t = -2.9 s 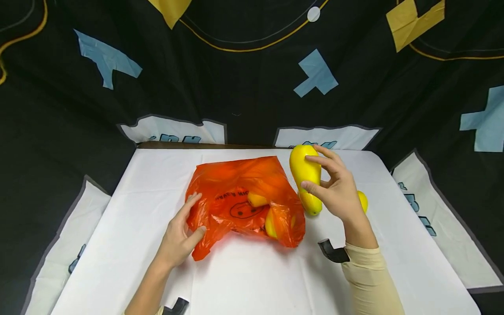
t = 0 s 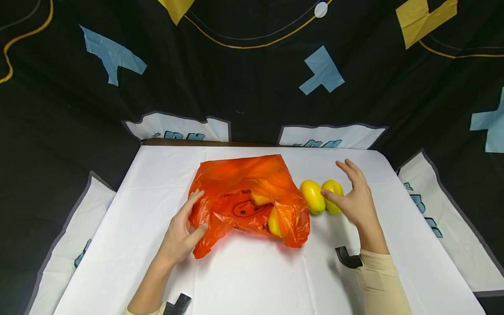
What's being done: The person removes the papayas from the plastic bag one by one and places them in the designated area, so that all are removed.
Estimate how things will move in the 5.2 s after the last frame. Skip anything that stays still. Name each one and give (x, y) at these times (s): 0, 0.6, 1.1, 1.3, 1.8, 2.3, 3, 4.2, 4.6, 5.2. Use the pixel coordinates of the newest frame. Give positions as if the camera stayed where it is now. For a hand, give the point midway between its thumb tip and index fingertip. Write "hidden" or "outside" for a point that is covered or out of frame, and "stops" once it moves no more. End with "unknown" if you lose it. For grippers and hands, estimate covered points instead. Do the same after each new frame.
left hand: (200, 207) (200, 208) (200, 208) (199, 208) (198, 208) (199, 204) (210, 204) (195, 193) stops
right hand: (323, 176) (312, 174) (296, 179) (287, 185) (260, 204) (245, 215) (238, 202) (237, 187) (233, 185) (223, 191)

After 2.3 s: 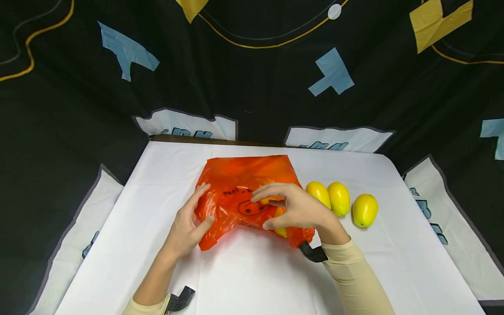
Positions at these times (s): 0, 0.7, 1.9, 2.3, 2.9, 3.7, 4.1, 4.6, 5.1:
left hand: (207, 201) (217, 201) (203, 190) (204, 190) (203, 190) stops
right hand: (253, 213) (245, 201) (244, 186) (240, 183) (230, 189) unknown

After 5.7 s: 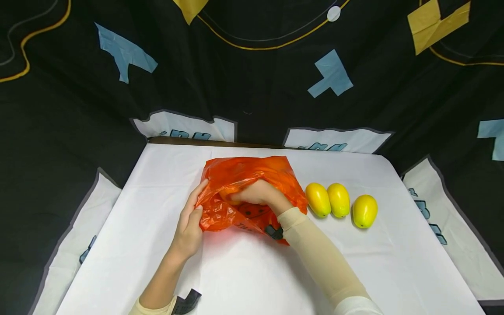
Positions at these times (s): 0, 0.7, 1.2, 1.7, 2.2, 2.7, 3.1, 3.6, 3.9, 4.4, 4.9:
yellow papaya: (230, 194) (242, 198) (256, 186) (293, 171) (340, 160) (370, 165) (392, 178) (402, 203) (396, 215) (391, 219) (396, 222)
right hand: (221, 193) (229, 199) (246, 195) (282, 178) (326, 164) (360, 165) (383, 177) (392, 198) (384, 209) (380, 212) (396, 196)

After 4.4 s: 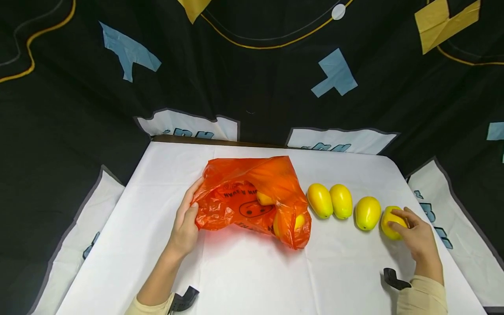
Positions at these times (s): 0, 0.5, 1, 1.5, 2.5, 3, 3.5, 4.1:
right hand: (383, 215) (400, 199) (399, 180) (376, 171) (313, 173) (274, 187) (245, 205) (234, 211)

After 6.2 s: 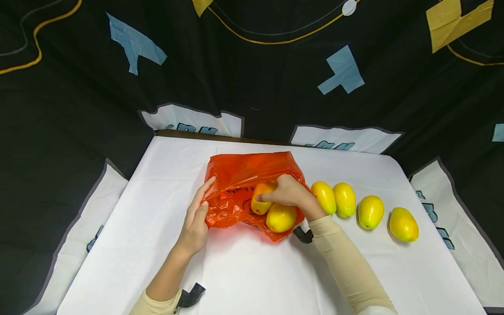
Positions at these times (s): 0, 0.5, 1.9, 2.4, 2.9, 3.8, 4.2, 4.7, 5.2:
yellow papaya: (263, 198) (262, 210) (261, 209) (277, 204) (316, 195) (351, 221) (349, 236) (342, 240) (342, 242)
right hand: (257, 194) (248, 206) (250, 208) (269, 204) (305, 197) (338, 219) (336, 231) (328, 236) (327, 236)

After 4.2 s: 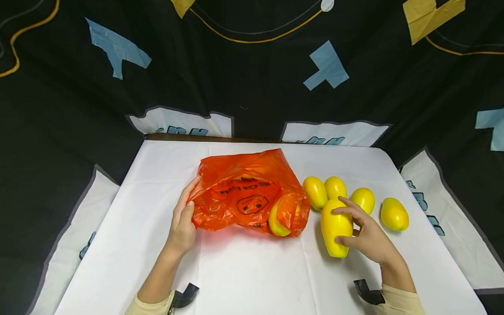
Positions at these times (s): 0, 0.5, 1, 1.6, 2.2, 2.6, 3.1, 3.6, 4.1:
yellow papaya: (336, 227) (330, 232) (329, 234) (325, 232) stops
right hand: (327, 225) (319, 230) (318, 230) (329, 223) (350, 197) (332, 195) (295, 201) (264, 210) (246, 211)

